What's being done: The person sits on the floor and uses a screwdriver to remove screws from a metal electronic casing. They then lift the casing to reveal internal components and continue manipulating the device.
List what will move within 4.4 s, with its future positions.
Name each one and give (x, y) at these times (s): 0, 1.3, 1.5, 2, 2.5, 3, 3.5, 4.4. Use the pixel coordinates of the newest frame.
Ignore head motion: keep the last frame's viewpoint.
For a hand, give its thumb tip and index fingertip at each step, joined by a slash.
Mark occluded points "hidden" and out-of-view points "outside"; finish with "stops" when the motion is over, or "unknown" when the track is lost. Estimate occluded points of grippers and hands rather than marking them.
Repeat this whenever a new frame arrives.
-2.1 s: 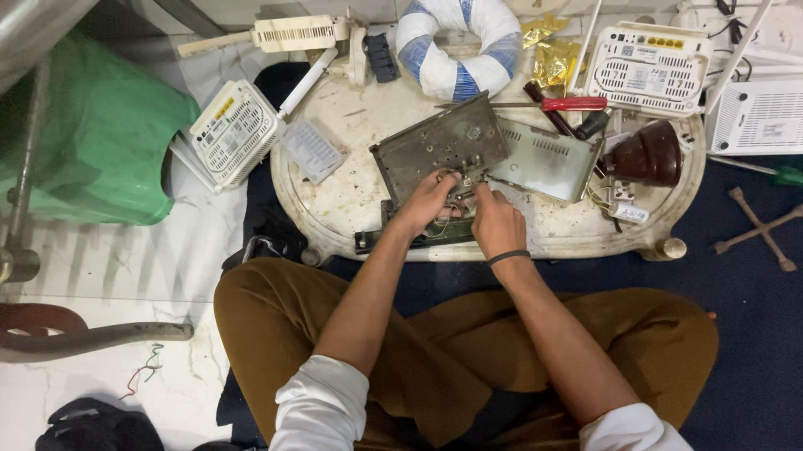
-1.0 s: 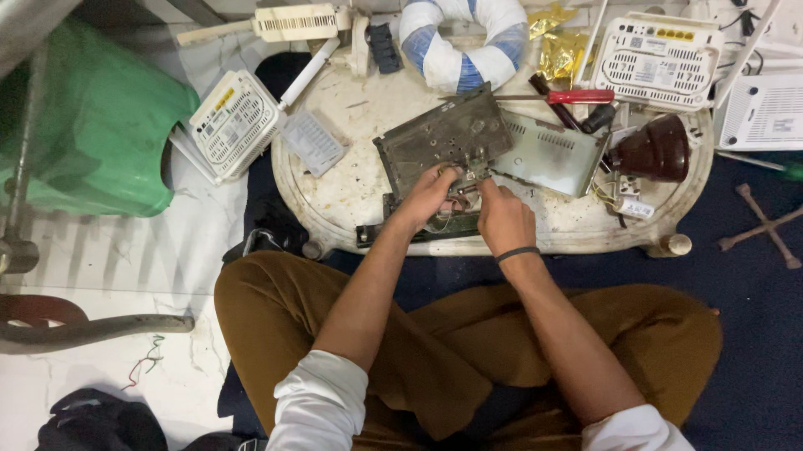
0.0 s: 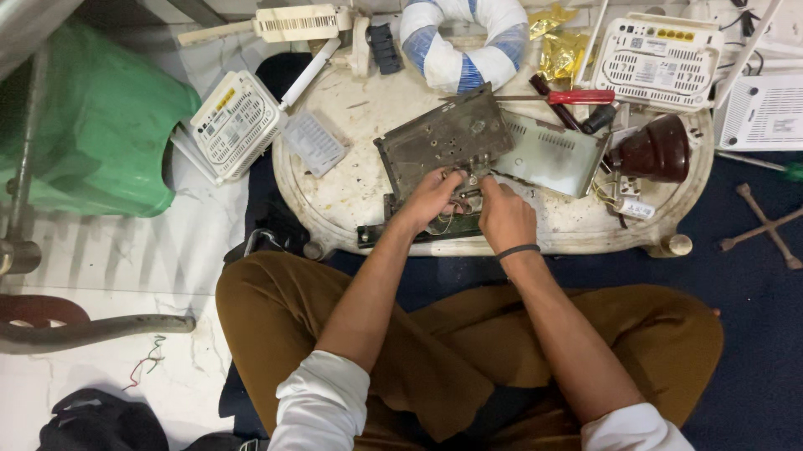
yellow-handled screwdriver: (470, 192) (526, 144) (527, 153) (528, 184) (525, 178) stops
right hand: (487, 192)/(485, 188) (503, 169)/(489, 170) (497, 175)/(492, 169) (492, 179)/(494, 176) (488, 181)/(491, 179) stops

